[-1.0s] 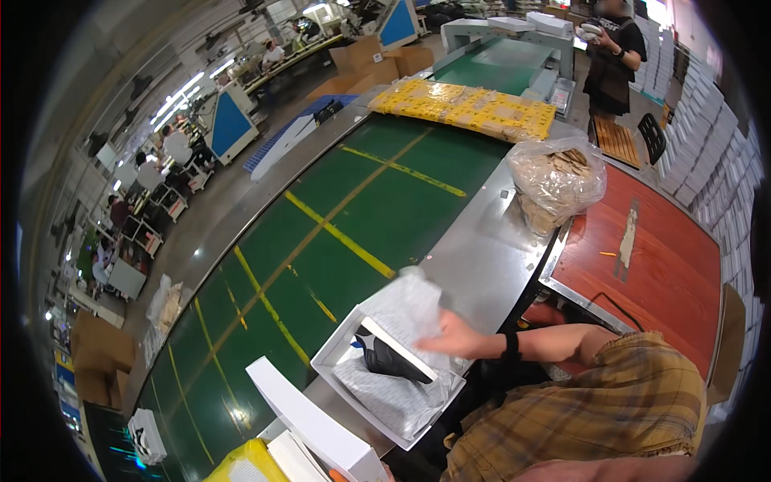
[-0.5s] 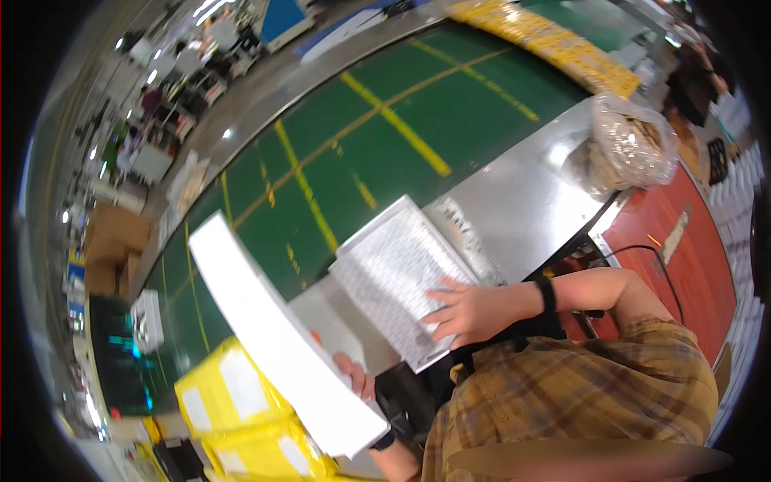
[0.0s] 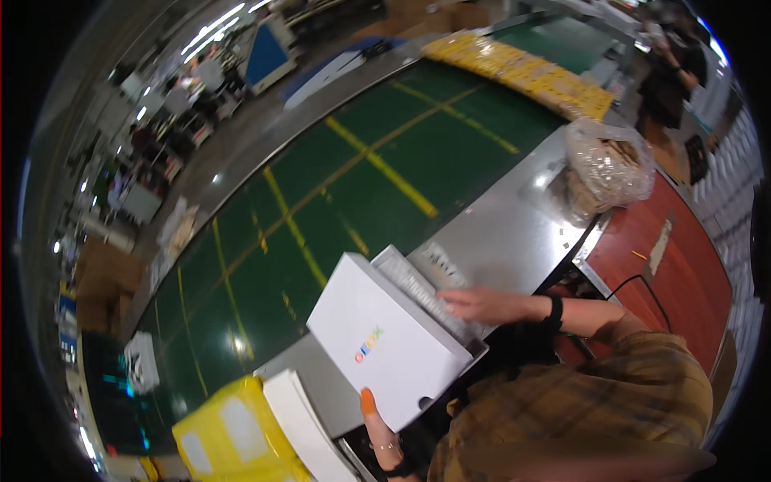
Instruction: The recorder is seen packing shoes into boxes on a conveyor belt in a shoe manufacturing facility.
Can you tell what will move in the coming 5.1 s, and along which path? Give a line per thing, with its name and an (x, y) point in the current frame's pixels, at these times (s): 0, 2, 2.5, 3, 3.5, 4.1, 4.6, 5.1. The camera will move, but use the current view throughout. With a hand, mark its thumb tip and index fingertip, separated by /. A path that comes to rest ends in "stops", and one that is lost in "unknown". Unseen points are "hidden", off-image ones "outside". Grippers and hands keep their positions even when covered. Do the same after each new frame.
white shoe box: (422, 307) (591, 15) (591, 15) (591, 15) (591, 15) hidden hidden hidden
white printed shoe box lid: (385, 337) (589, 9) (589, 9) (589, 9) (589, 9) hidden hidden hidden
left hand: (363, 389)/(373, 374) (388, 369)/(383, 355) (402, 354)/(377, 340) stops
right hand: (450, 309)/(436, 293) (463, 287)/(441, 269) (442, 340)/(437, 315) stops

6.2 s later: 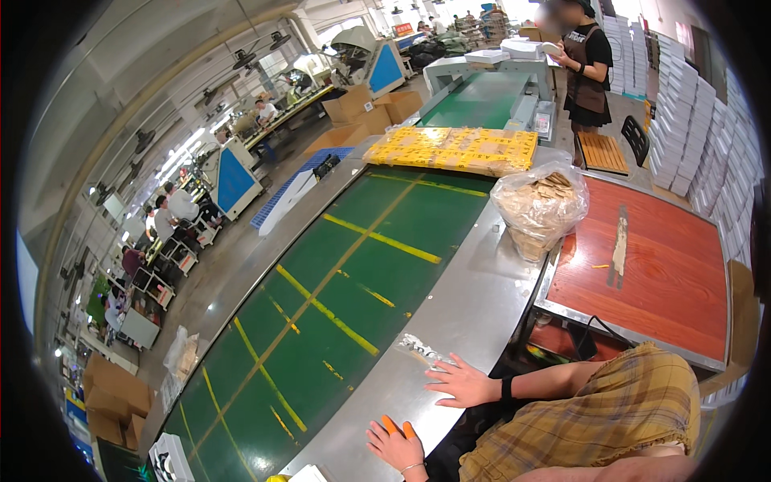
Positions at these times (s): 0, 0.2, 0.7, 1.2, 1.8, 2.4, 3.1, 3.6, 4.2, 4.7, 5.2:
right hand: (439, 403)/(429, 386) (439, 404)/(429, 386) (439, 407)/(430, 391) (437, 409)/(429, 393) (436, 412)/(426, 394) (433, 416)/(423, 399) (431, 419)/(422, 403) (429, 420)/(420, 404) unknown

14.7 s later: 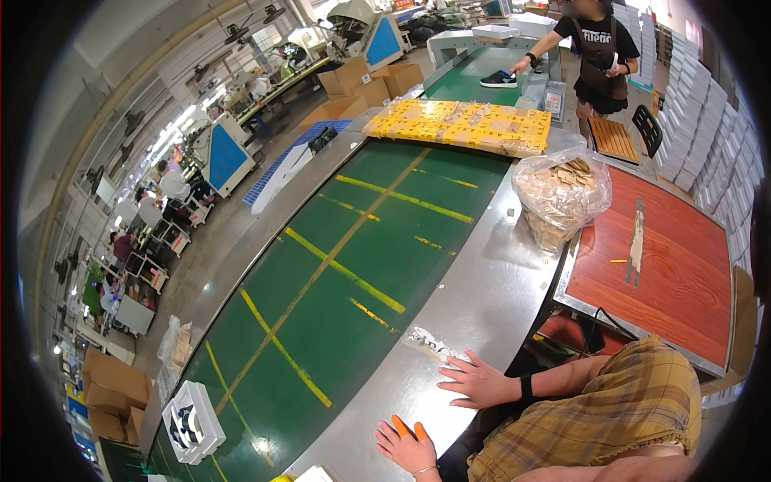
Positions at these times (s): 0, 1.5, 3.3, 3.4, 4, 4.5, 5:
white shoe box: (195, 421) (195, 421) (193, 415) (196, 413) (219, 423) (253, 425) (329, 435)
pair of black and blue sneakers with white soles: (187, 424) (187, 424) (187, 424) (190, 420) (216, 422) (254, 427) (354, 429)
right hand: (454, 404)/(443, 386) (450, 413)/(437, 395) (463, 408)/(450, 392) (471, 409)/(459, 392) (461, 417)/(448, 402) (439, 428)/(428, 413) (409, 421)/(390, 394)

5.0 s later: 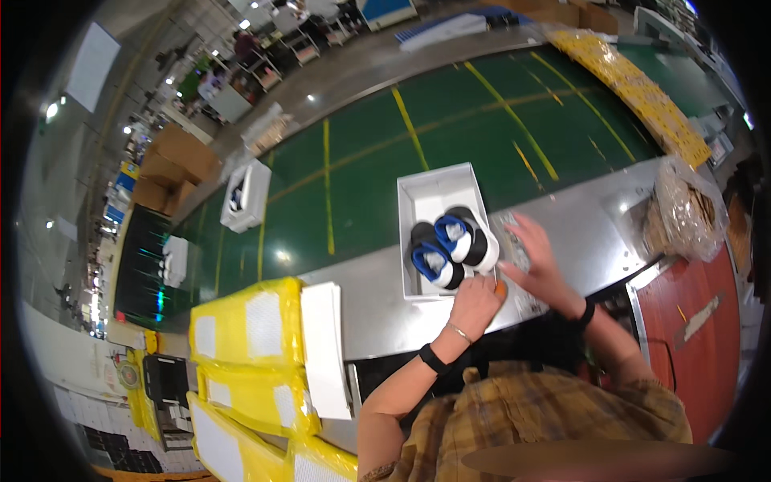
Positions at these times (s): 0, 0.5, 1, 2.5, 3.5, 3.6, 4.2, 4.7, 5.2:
white shoe box: (443, 229) (429, 263) (429, 263) (450, 258) (445, 266) (441, 266) (294, 278) (310, 276) (387, 285)
white printed shoe box lid: hidden hidden hidden (453, 255) (497, 268) (494, 266) (474, 259) (535, 241) (515, 247)
pair of black and blue sneakers with white soles: (452, 247) (440, 253) (444, 261) (605, 208) (610, 236) stops
left hand: (493, 295)/(493, 291) (458, 290)/(440, 276) (450, 280)/(435, 271) (435, 330)/(411, 339) (473, 334)/(459, 329) (476, 336)/(462, 330) (325, 303)/(323, 311) (343, 292)/(331, 297) (340, 311)/(330, 301)
right hand: (502, 272)/(507, 234) (470, 272)/(443, 253) (477, 265)/(438, 257) (657, 224)/(652, 181) (507, 320)/(506, 265) (497, 326)/(494, 270) (535, 286)/(532, 254) (584, 274)/(588, 246) (467, 331)/(458, 325)

